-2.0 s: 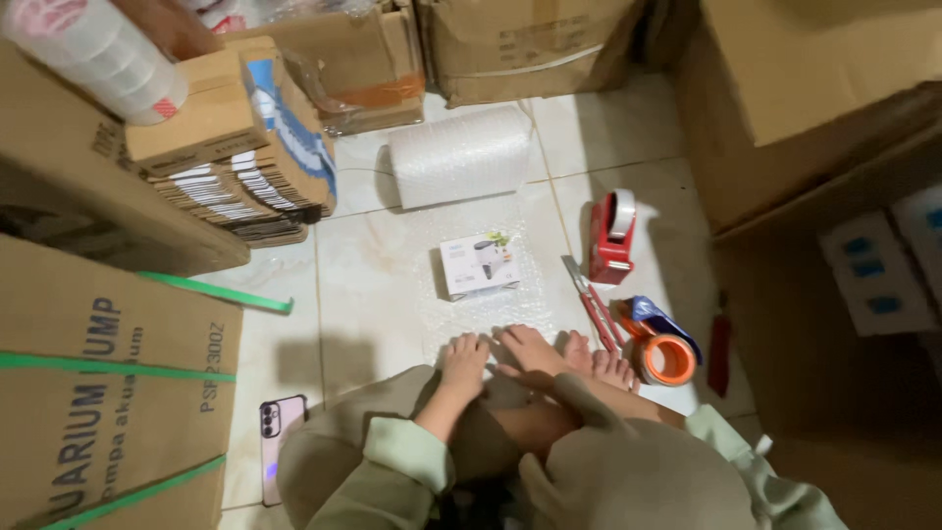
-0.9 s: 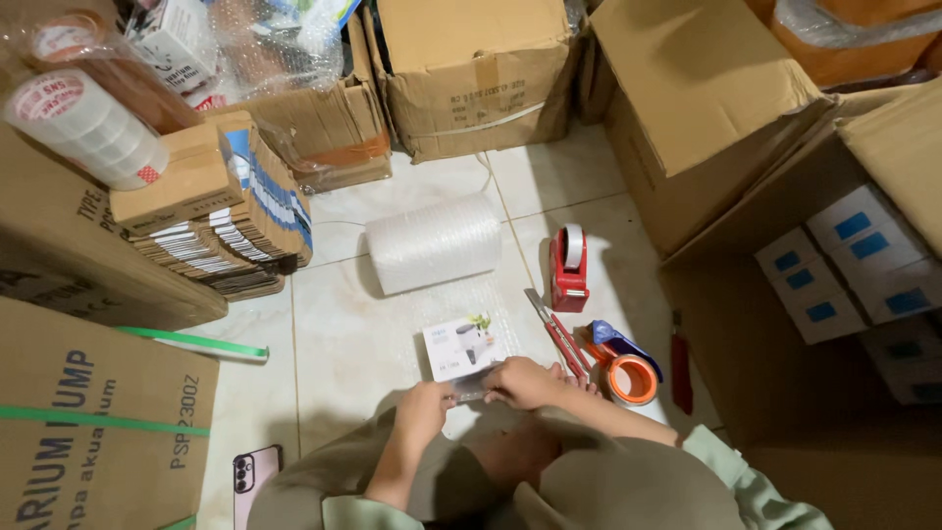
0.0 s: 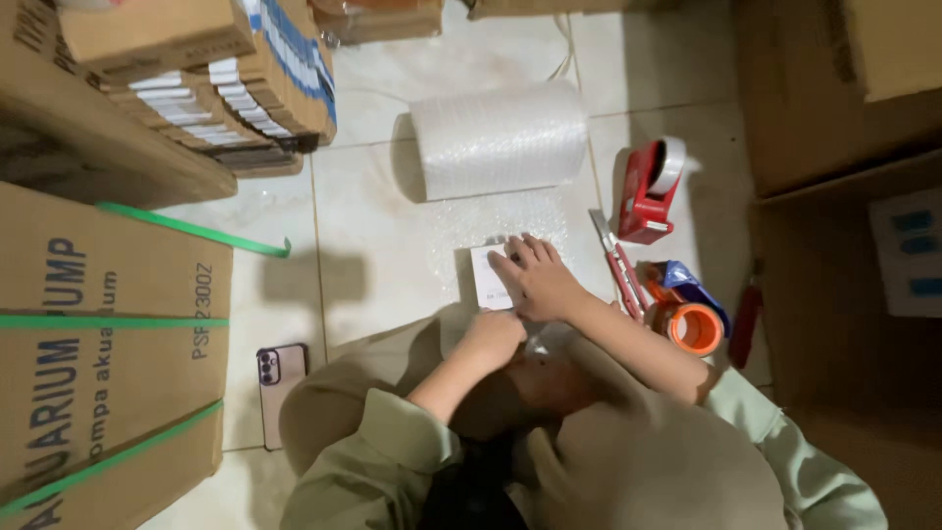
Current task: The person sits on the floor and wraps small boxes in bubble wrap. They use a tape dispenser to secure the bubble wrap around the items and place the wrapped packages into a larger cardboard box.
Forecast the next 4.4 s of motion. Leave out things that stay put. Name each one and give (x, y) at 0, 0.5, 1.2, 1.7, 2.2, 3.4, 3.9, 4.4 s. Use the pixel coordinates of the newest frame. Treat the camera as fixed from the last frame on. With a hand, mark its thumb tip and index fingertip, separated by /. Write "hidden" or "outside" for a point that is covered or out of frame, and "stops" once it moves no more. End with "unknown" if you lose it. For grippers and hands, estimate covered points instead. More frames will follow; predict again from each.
small white product box: (508, 275) (498, 263) (505, 277) (505, 278) (508, 272) (519, 295) (510, 296) (506, 280)
roll of bubble wrap: (497, 140) (497, 140) (497, 140) (497, 140) (497, 140) (497, 140) (505, 172) (491, 79)
left hand: (520, 345)/(522, 345) (521, 369)/(519, 362) (523, 376)/(518, 371) (522, 377)/(517, 375) (519, 371)/(516, 372) (503, 277)/(502, 276) (586, 369)/(579, 366) (536, 411)/(526, 403)
right hand: (508, 315)/(494, 258) (496, 304)/(477, 240) (515, 314)/(486, 258) (519, 316)/(483, 261) (515, 342)/(492, 304) (552, 274)/(566, 274) (527, 338)/(482, 275) (523, 315)/(486, 260)

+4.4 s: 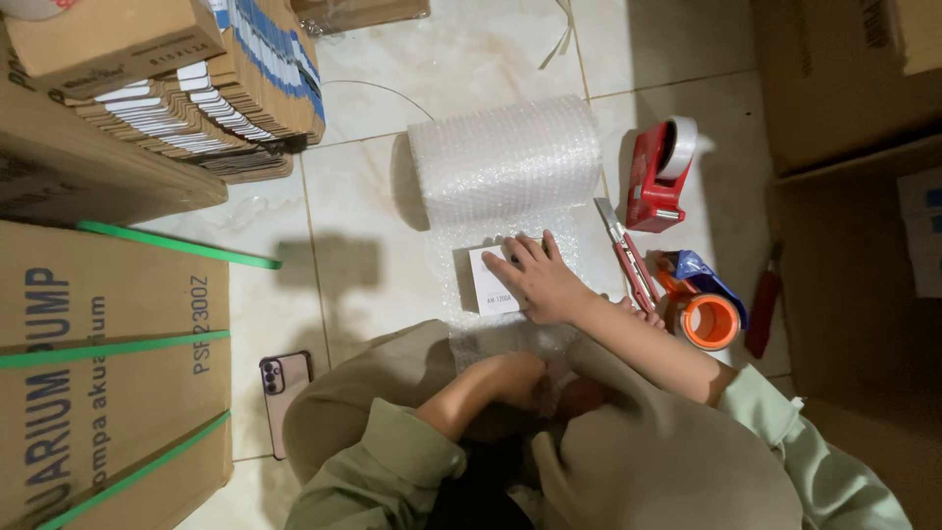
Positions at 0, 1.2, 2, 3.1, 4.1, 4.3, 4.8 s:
red tape dispenser: (661, 177) (661, 177) (661, 177) (667, 167) (655, 151) stops
left hand: (545, 408)/(534, 399) (523, 349)/(541, 346) (504, 245)/(504, 243) stops
right hand: (528, 311)/(486, 256) (515, 319)/(518, 282) (533, 238)/(531, 230) (637, 214)/(685, 181) (653, 195)/(651, 203) (654, 201)/(651, 202) (652, 206)/(646, 212)

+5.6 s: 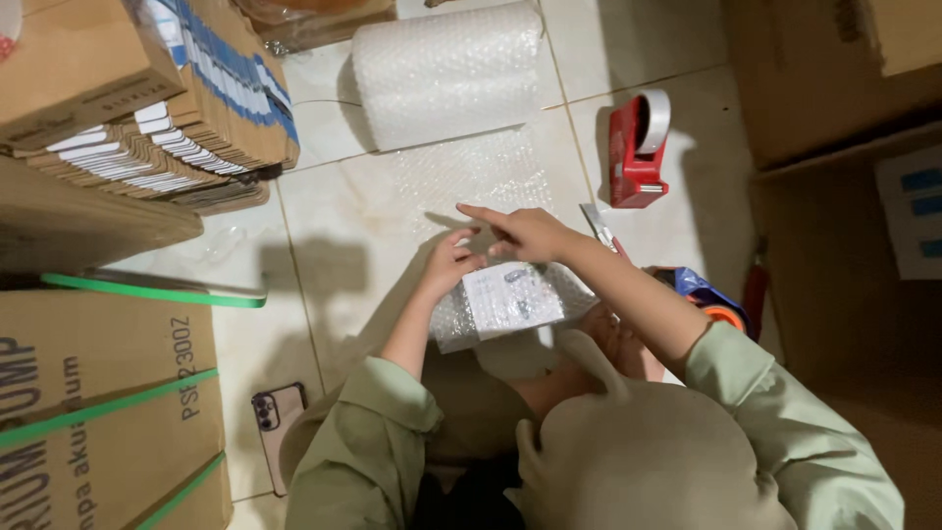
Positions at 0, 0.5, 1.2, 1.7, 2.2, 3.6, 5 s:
small white product box: (511, 297) (509, 298) (505, 299) (500, 298) (521, 328) (512, 323) (507, 308)
left hand: (488, 259)/(479, 228) (491, 259)/(478, 231) (487, 261)/(492, 264) (477, 258)/(488, 256) (472, 302)/(480, 287) (496, 306)/(492, 288) (486, 284)/(490, 287)
right hand: (489, 252)/(466, 207) (490, 264)/(474, 237) (503, 302)/(497, 256) (528, 331)/(486, 272) (543, 348)/(495, 301) (517, 340)/(507, 332) (495, 337)/(486, 307)

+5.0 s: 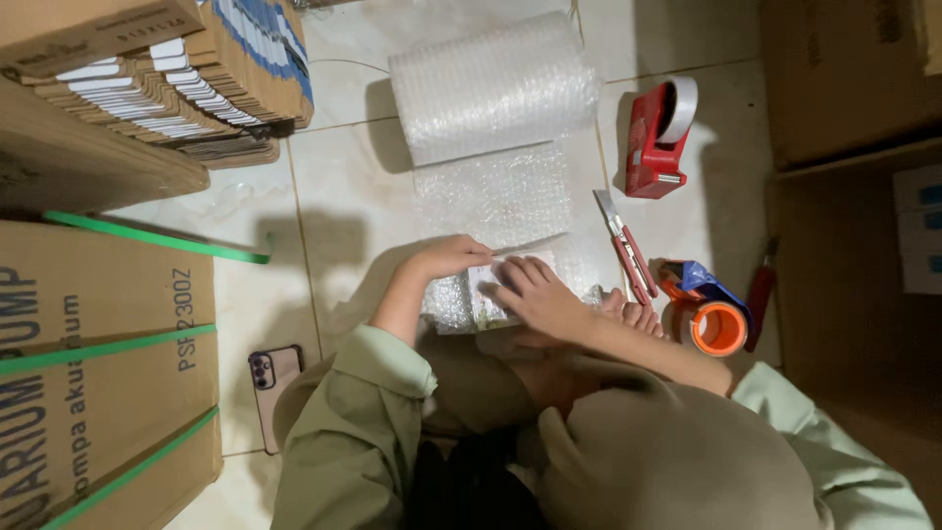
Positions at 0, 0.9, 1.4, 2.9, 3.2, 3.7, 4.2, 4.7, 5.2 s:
small white product box: (514, 289) (525, 302) (525, 320) (525, 282) (528, 281) (531, 278) (523, 283) stops
roll of bubble wrap: (493, 88) (493, 88) (493, 88) (493, 88) (509, 102) (496, 53) stops
red utility knife with silver blade: (626, 246) (626, 246) (626, 246) (626, 246) (622, 238) (619, 230) (535, 202) (532, 212) (653, 214)
left hand: (495, 262)/(499, 266) (497, 250)/(504, 248) (498, 286)/(502, 284) (500, 247)/(495, 245) (499, 256)/(497, 247) (501, 254)/(499, 248) (471, 231)/(459, 212) (445, 244)/(455, 218) (452, 243)/(461, 217)
right hand: (499, 316)/(493, 286) (532, 311)/(498, 275) (528, 329)/(502, 285) (525, 259)/(510, 240) (524, 203)/(511, 172) (630, 250)/(636, 235) (558, 214)/(526, 197) (578, 224)/(530, 212) (657, 228)/(650, 211)

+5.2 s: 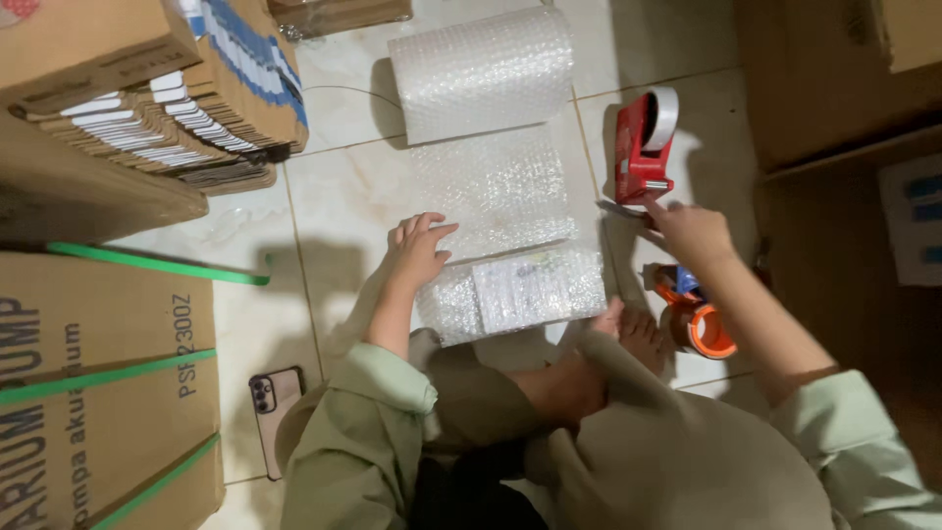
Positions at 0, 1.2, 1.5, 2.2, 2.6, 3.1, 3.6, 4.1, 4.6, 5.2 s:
small white product box: (520, 290) (526, 310) (542, 251) (535, 255) (550, 247) (556, 246) (545, 251) (529, 258) (528, 259) (525, 267)
red utility knife with silver blade: (642, 216) (671, 244) stops
left hand: (449, 256)/(457, 229) (506, 268)/(501, 263) (521, 251)/(513, 252) (527, 277)/(532, 262) (520, 272)/(531, 266) (532, 275)/(534, 268) (526, 279)/(533, 268) (524, 279)/(532, 281) (522, 283)/(519, 288) (522, 308)/(466, 296)
right hand: (648, 231)/(640, 215) (528, 307)/(513, 286) (531, 283)/(523, 268) (548, 247)/(542, 245) (665, 177)/(669, 171) (642, 194)/(643, 199) (646, 203)/(642, 204) (527, 257)/(543, 260) (524, 278)/(517, 262) (556, 306)/(564, 229)

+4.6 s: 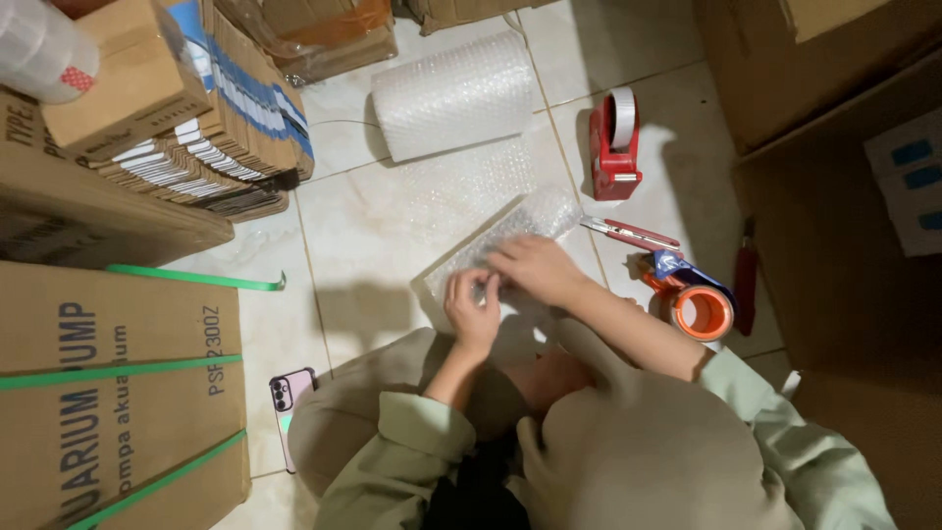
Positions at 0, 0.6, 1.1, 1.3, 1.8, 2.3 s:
small white product box: (497, 253) (504, 264) (524, 271) (522, 265) (533, 276) (541, 288)
left hand: (494, 276)/(491, 281) (512, 307)/(461, 300) (526, 294)/(509, 268) (524, 276)/(509, 276) (522, 277)/(517, 255) (524, 279)/(524, 291)
right hand: (501, 274)/(493, 259) (528, 296)/(532, 225) (547, 278)/(536, 252) (534, 257)/(538, 249) (539, 265)/(535, 238) (546, 270)/(554, 269)

